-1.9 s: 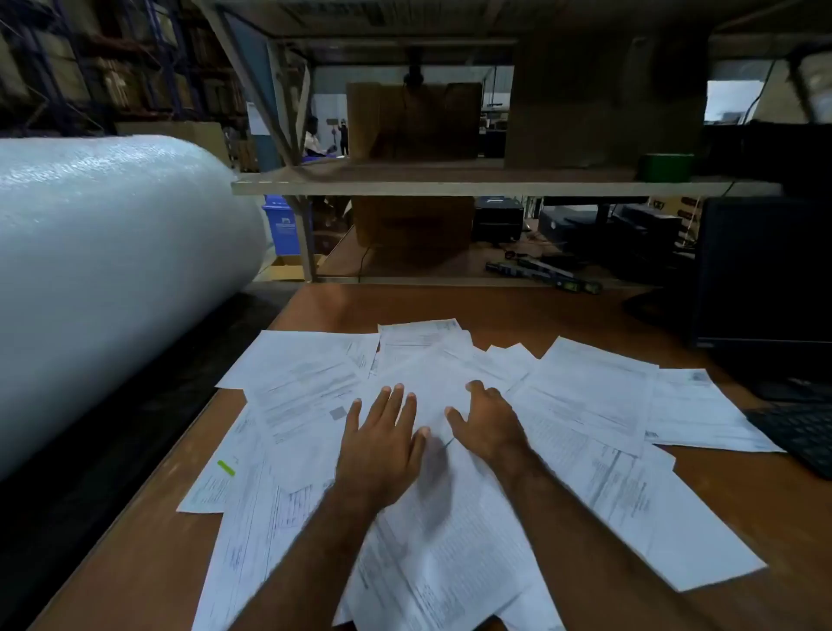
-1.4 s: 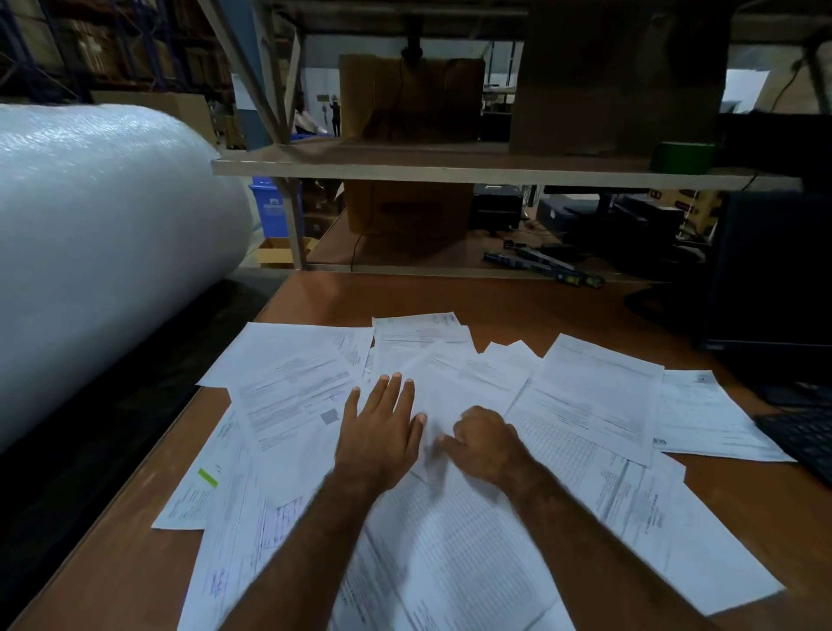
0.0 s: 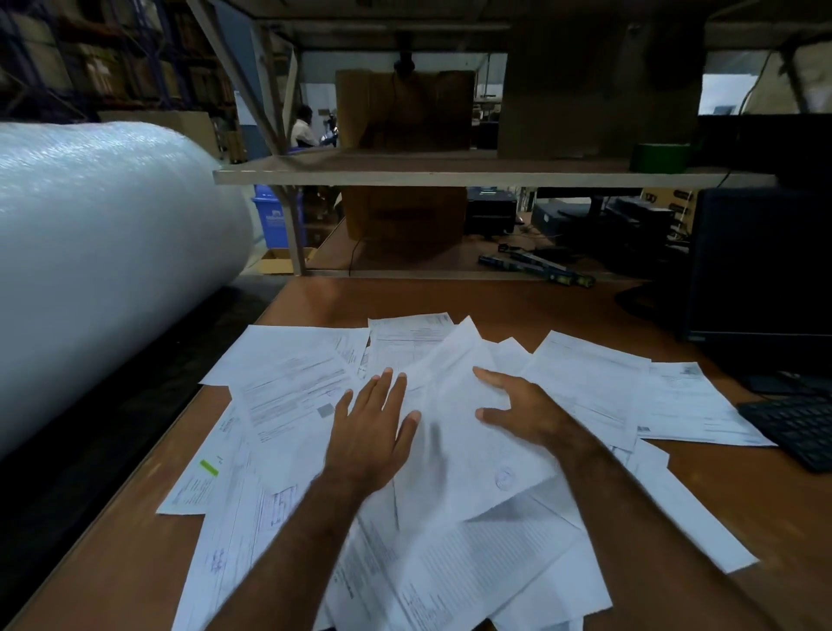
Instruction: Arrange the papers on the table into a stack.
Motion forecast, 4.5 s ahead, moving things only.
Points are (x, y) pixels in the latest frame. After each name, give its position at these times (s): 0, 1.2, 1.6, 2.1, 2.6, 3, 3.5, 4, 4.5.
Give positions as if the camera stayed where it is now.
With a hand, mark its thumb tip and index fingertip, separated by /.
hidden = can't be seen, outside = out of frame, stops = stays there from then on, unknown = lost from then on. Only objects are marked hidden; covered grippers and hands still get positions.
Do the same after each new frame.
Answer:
table sheet with round purple stamp: (468, 429) (485, 378) (455, 377) (318, 375) (264, 390) (336, 396) (356, 408) (346, 409) (368, 401)
bunch of printed table sheets: (406, 343) (406, 343) (406, 343) (406, 343) (406, 343) (419, 363) (445, 383) (444, 347) (479, 341)
left hand: (420, 410)/(402, 377) (443, 382)/(421, 333) (415, 388)/(417, 347) (284, 397)/(287, 360) (229, 422)/(223, 379) (303, 421)/(301, 382) (318, 405)/(323, 387) (312, 414)/(317, 390) (333, 412)/(337, 386)
right hand: (478, 410)/(476, 371) (523, 371)/(520, 325) (483, 393)/(490, 341) (418, 398)/(426, 367) (400, 432)/(406, 413) (421, 421)/(431, 398) (444, 395)/(480, 366) (496, 351)/(483, 327) (536, 349)/(529, 326)

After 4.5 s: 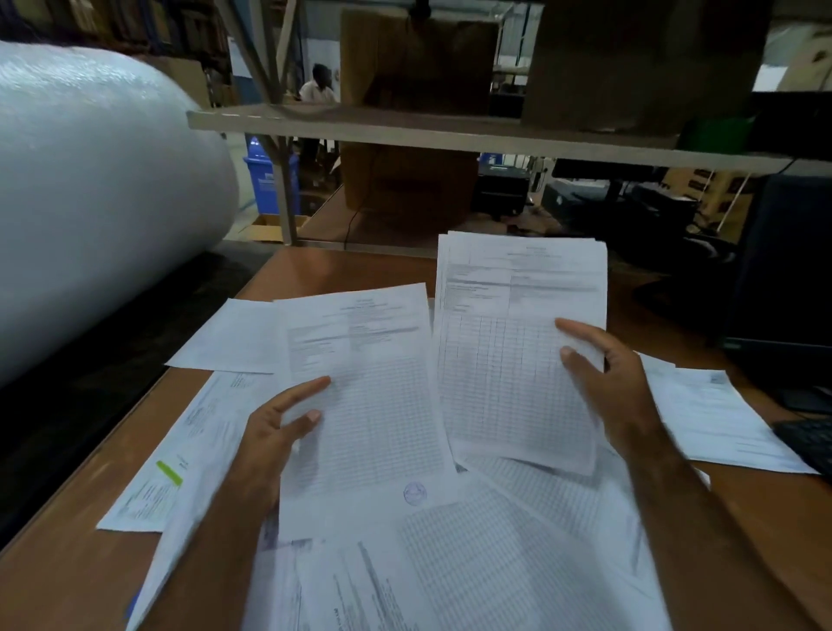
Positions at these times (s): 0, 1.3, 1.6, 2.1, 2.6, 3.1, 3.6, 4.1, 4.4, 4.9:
table sheet with round purple stamp: (364, 403) (369, 414) (343, 431) hidden hidden hidden hidden hidden hidden hidden
bunch of printed table sheets: (520, 349) (547, 352) (480, 381) (470, 376) (381, 424) (423, 423) (408, 413) stops
printed table sheet with faint stamp: (618, 387) (618, 387) (618, 387) (618, 387) (618, 387) (618, 387) (564, 447) (544, 457) (557, 466) (555, 432)
left hand: (321, 409)/(327, 379) (327, 408)/(335, 380) (338, 403)/(342, 374) (335, 407)/(309, 357) (314, 409)/(335, 390) (361, 426)/(376, 384) (353, 430)/(367, 383) stops
right hand: (565, 350)/(559, 322) (592, 337)/(586, 310) (529, 365)/(524, 344) (534, 363)/(529, 335) (426, 402)/(425, 378) (483, 398)/(494, 371) (529, 418)/(520, 407) (502, 410)/(537, 405) (564, 466)/(564, 398) (583, 403)/(580, 387)

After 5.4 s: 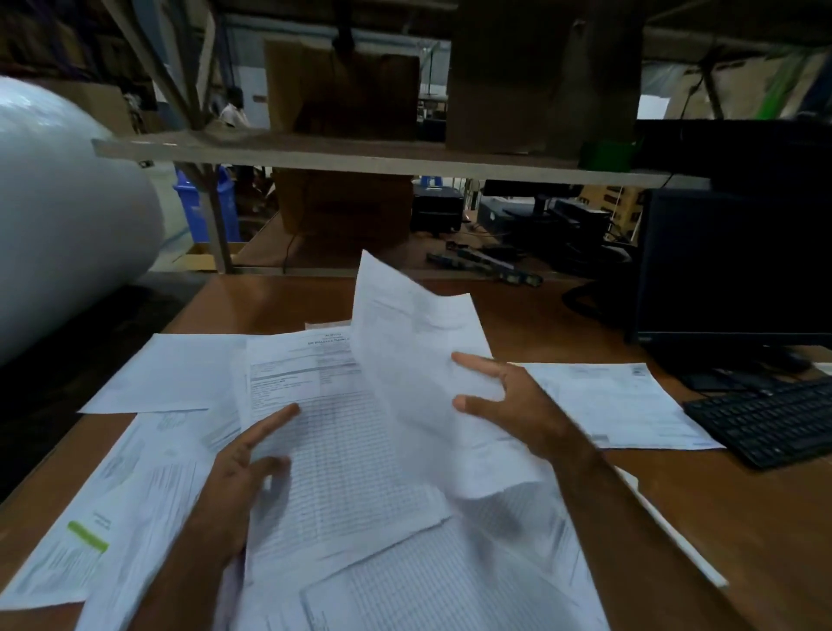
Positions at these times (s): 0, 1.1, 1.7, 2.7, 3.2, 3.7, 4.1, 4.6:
printed table sheet with faint stamp: (435, 384) (347, 443) (339, 452) (305, 461) (298, 459) (309, 449) (294, 454) (304, 453)
printed table sheet: (559, 485) (559, 485) (559, 485) (489, 461) (451, 405) (439, 430) (428, 459) (453, 414)
left hand: (287, 461)/(300, 412) (298, 466)/(309, 422) (300, 460)/(309, 411) (259, 463)/(265, 412) stops
right hand: (455, 402)/(454, 358) (383, 455)/(377, 404) (393, 406)/(385, 367) (488, 400)/(460, 361) (504, 360)/(505, 325) (419, 426)/(414, 434) (409, 446)/(432, 398) (474, 382)/(464, 373)

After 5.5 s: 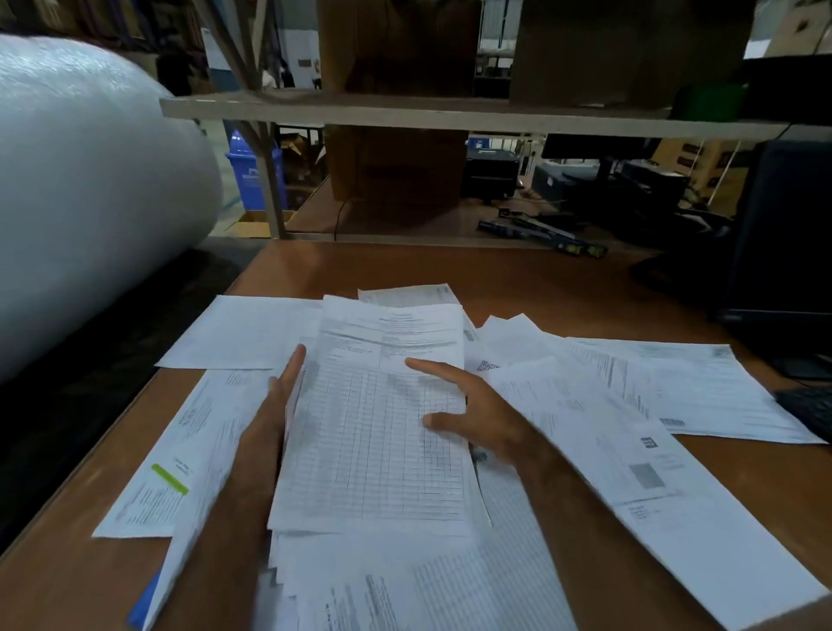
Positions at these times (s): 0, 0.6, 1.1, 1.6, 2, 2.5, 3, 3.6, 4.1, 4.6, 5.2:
printed table sheet: (380, 416) (378, 422) (342, 422) (320, 418) (333, 422) (341, 437) hidden hidden hidden hidden hidden
printed table sheet: (435, 585) (435, 585) (504, 547) (512, 491) (552, 527) (496, 412) (354, 428) (270, 465) (311, 462) (346, 440) hidden
landscape invoice with barcode: hidden hidden (594, 544) (594, 544) (594, 544) (594, 544) (594, 544) (479, 510) (509, 423) (522, 381) (375, 477)
left hand: (263, 384)/(290, 371) (329, 421)/(328, 371) (298, 426)/(300, 373) (280, 432)/(278, 381) (283, 432)/(282, 382) (325, 424)/(328, 375) (299, 419)/(265, 337) (220, 450)/(241, 404) (259, 451)/(276, 406) (302, 438)/(310, 386) (331, 410)/(327, 362)
right hand: (419, 417)/(411, 362) (410, 386)/(421, 336) (504, 404)/(522, 370) (509, 438)/(540, 401) (554, 405)/(510, 356) (547, 383)/(531, 333) (396, 417)/(410, 358) (445, 454)/(451, 384) (543, 350)/(550, 343) (575, 317)/(585, 263) (400, 435)/(422, 349)

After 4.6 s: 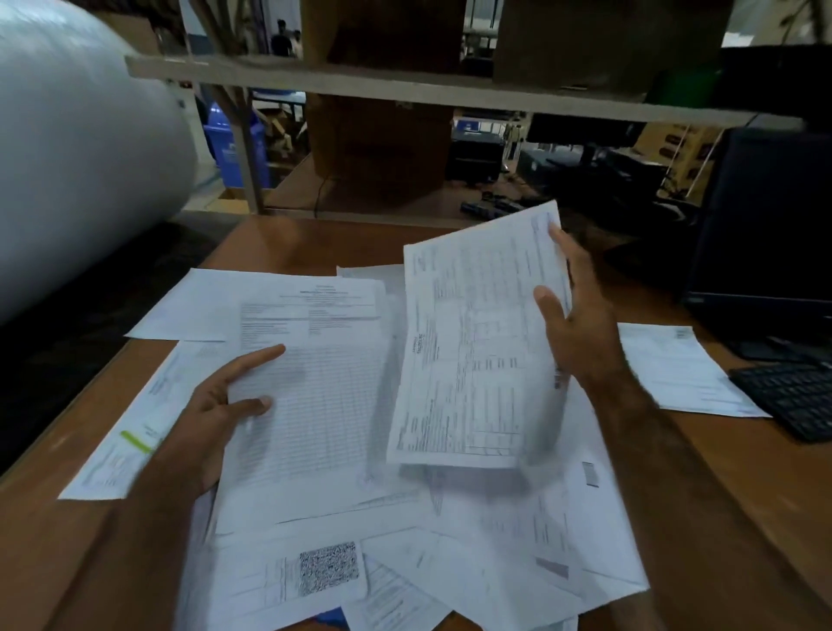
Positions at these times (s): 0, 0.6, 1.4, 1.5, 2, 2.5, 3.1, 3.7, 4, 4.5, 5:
landscape invoice with barcode: (478, 341) (316, 405) (305, 395) (304, 392) (284, 401) hidden hidden hidden hidden hidden hidden
invoice with corner QR code and barcode: (572, 481) (572, 481) (503, 443) (495, 424) (424, 370) (337, 394) (309, 391) (265, 375) (265, 375) (294, 397) hidden
form with QR code and purple stamp: hidden hidden hidden hidden hidden hidden hidden (459, 381) (469, 383) (433, 318) (340, 396)
left hand: (273, 404)/(281, 353) (301, 376)/(296, 329) (249, 404)/(267, 366) (249, 404)/(269, 367) (258, 403)/(272, 358) (261, 368)/(271, 337) (259, 404)/(266, 354) (232, 402)/(237, 357) (236, 403)/(242, 362) (249, 406)/(257, 357) (256, 369)/(225, 322)
right hand: (540, 289)/(551, 236) (370, 402)/(394, 321) (497, 372)/(510, 352) (515, 351)/(524, 330) (438, 363)/(454, 308) (386, 374)/(412, 297) (358, 368)/(344, 343) (461, 370)/(487, 394) (487, 372)/(504, 339) (470, 314)/(470, 280) (358, 384)/(394, 312)

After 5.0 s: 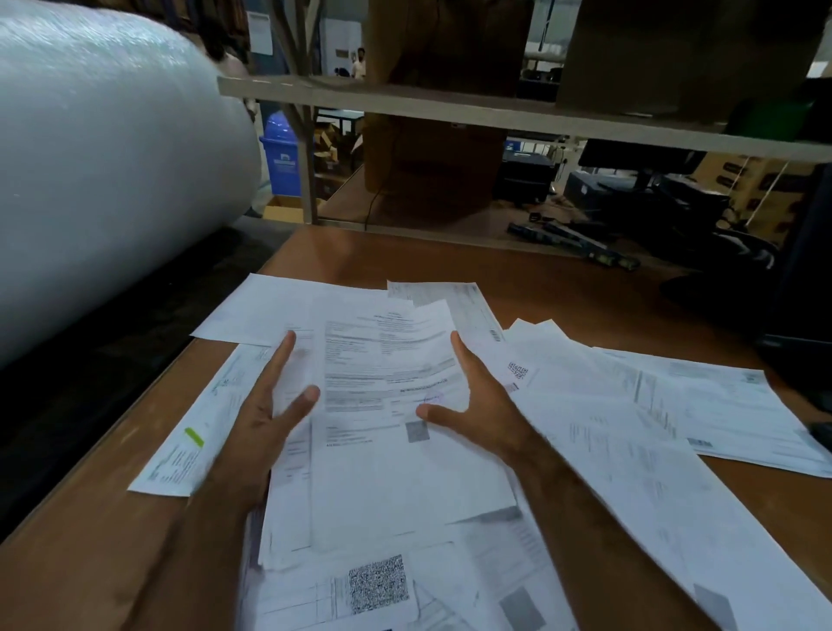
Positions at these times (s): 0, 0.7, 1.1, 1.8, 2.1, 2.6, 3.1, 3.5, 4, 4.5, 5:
form with QR code and purple stamp: (397, 416) (365, 399) (350, 398) (356, 402) (353, 402) (354, 400) (354, 400) (355, 405) (355, 404) hidden hidden
invoice with barcode and grey QR code: (507, 566) (507, 566) (509, 491) (529, 463) (539, 385) (609, 460) (674, 524) (674, 524) (674, 524) (674, 524) (525, 447)
invoice with corner QR code and barcode: hidden hidden hidden hidden hidden (473, 381) (489, 386) (508, 425) (547, 340) (409, 402) (310, 413)
left hand: (320, 383)/(294, 333) (317, 415)/(318, 363) (307, 412)/(309, 360) (312, 416)/(310, 358) (310, 416)/(308, 359) (309, 416)/(307, 358) (309, 415)/(308, 358) (309, 418)/(309, 359) (311, 416)/(312, 360) (322, 385)/(330, 338) (267, 422)/(277, 377)
right hand: (414, 406)/(452, 334) (396, 382)/(389, 338) (465, 442)/(490, 371) (538, 401)/(548, 362) (576, 361)/(606, 312) (615, 333)/(591, 328) (471, 415)/(482, 382) (518, 388)/(540, 361) (601, 329)/(587, 310) (452, 405)/(455, 356) (472, 437)/(486, 368)

